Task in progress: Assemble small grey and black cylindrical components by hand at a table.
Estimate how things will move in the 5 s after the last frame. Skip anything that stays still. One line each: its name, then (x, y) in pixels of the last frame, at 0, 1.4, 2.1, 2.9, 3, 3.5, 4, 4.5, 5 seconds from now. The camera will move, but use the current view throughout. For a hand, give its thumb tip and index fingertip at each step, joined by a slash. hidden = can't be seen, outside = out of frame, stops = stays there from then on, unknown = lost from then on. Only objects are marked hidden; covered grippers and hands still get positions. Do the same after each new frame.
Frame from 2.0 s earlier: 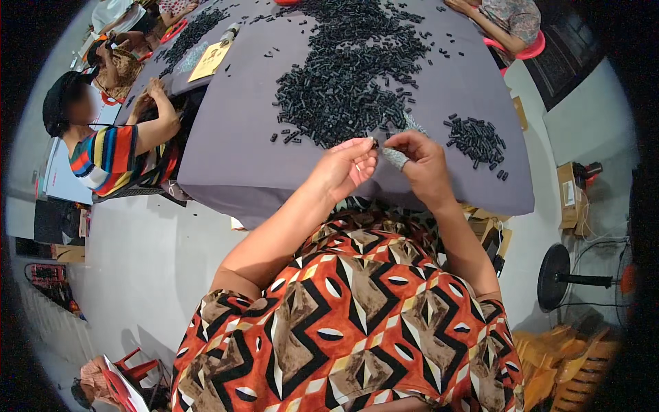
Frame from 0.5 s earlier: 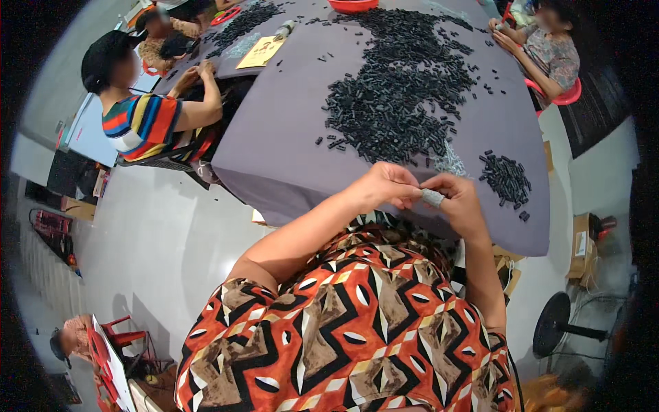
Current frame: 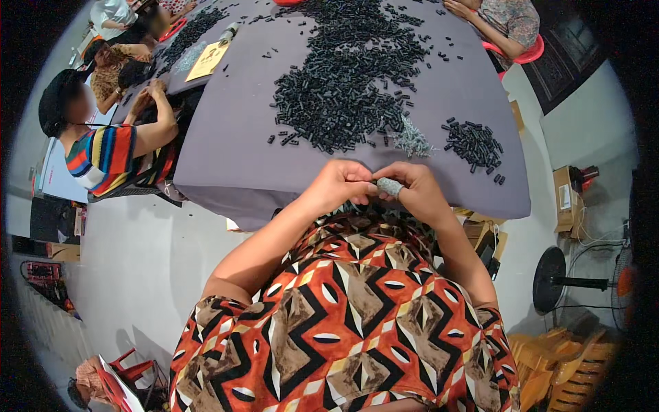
small black cylindrical component: (374, 182) (358, 162) (366, 170) (373, 169) (373, 169) (373, 171) (374, 174) (371, 177) (377, 168)
left hand: (372, 187)/(374, 185) (352, 169)/(357, 164) (361, 172)/(369, 171) (371, 174)/(375, 182) (372, 175)/(375, 183) (372, 177)/(375, 184) (371, 177)/(374, 185) (369, 183)/(373, 188) (369, 174)/(374, 179)
right hand: (385, 186)/(376, 179) (373, 161)/(368, 154) (386, 171)/(375, 163) (390, 172)/(378, 164) (389, 173)/(378, 164) (384, 175)/(378, 167) (392, 177)/(378, 170) (385, 183)/(377, 174) (385, 176)/(374, 155)

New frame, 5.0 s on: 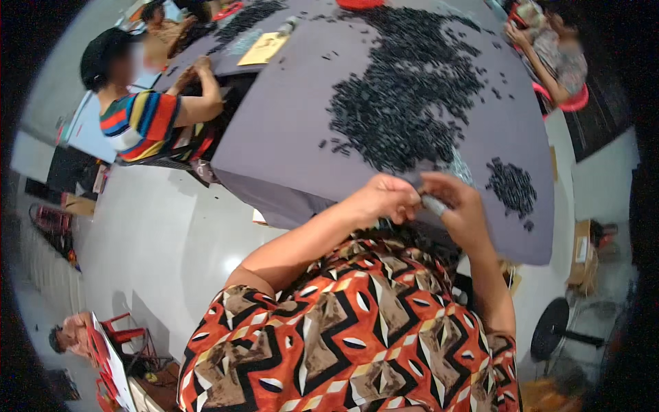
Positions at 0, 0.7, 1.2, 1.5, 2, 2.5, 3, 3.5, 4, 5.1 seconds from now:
left hand: (412, 198)/(416, 203) (406, 199)/(410, 199) (411, 208)/(415, 214) (417, 197)/(421, 200) (417, 197)/(420, 201) (409, 197)/(411, 200) (426, 176)/(429, 172) (428, 168)/(429, 166) (418, 187)/(418, 180) (424, 193)/(426, 188)
right hand: (428, 203)/(422, 181) (419, 195)/(422, 194) (418, 212)/(421, 205) (416, 208)/(422, 191) (414, 205)/(424, 197) (408, 204)/(415, 202) (493, 193)/(500, 181) (488, 196)/(488, 184) (479, 195)/(481, 186) (445, 199)/(446, 187)

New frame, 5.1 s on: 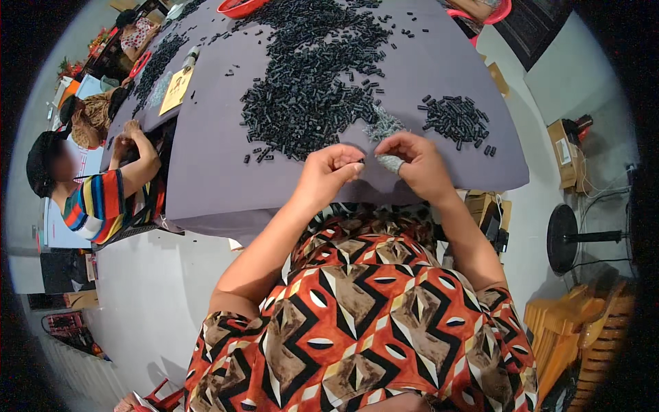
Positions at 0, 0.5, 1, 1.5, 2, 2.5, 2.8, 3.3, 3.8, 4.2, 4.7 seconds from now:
small black cylindrical component: (361, 162) (366, 166) (346, 162) (319, 161) (335, 164) (349, 164) (349, 167) (349, 157) hidden hidden hidden
left hand: (360, 164)/(362, 158) (360, 170)/(366, 163) (340, 161)/(350, 161) (313, 159)/(325, 161) (328, 163)/(339, 163) (341, 167)/(351, 169) (342, 168)/(350, 171) (341, 157)/(349, 161) (348, 157)/(355, 159) (357, 159)/(364, 165) (356, 159)/(363, 166)
right hand: (385, 161)/(381, 150) (373, 171)/(369, 158) (378, 156)/(375, 148) (362, 157)/(353, 146) (358, 160)/(349, 147) (362, 170)/(350, 160) (359, 171)/(350, 165) (364, 171)/(350, 150) (355, 171)/(360, 155) (354, 172)/(362, 160) (351, 172)/(361, 164)

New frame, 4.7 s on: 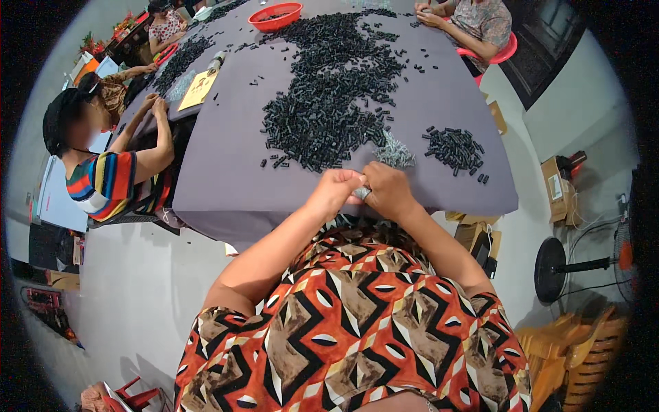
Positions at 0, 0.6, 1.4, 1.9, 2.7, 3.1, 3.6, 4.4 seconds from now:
left hand: (363, 176)/(368, 183) (333, 146)/(336, 141) (329, 144)/(333, 141) (364, 172)/(362, 168) (359, 178)/(363, 169) (358, 176)/(358, 169) stops
right hand: (358, 187)/(367, 181) (435, 153)/(438, 137) (400, 161)/(395, 150) (414, 142)/(410, 136) (409, 149)/(405, 140) (411, 150)/(406, 142) (413, 150)/(408, 141) (426, 137)/(423, 131)

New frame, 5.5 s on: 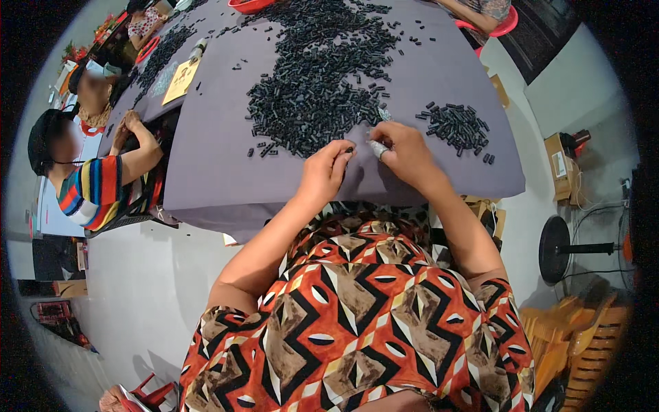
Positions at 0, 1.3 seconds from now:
small black cylindrical component: (349, 150) (327, 156)
left hand: (348, 155)/(350, 148) (324, 158)/(330, 159)
right hand: (381, 150)/(377, 140) (355, 140)/(347, 130)

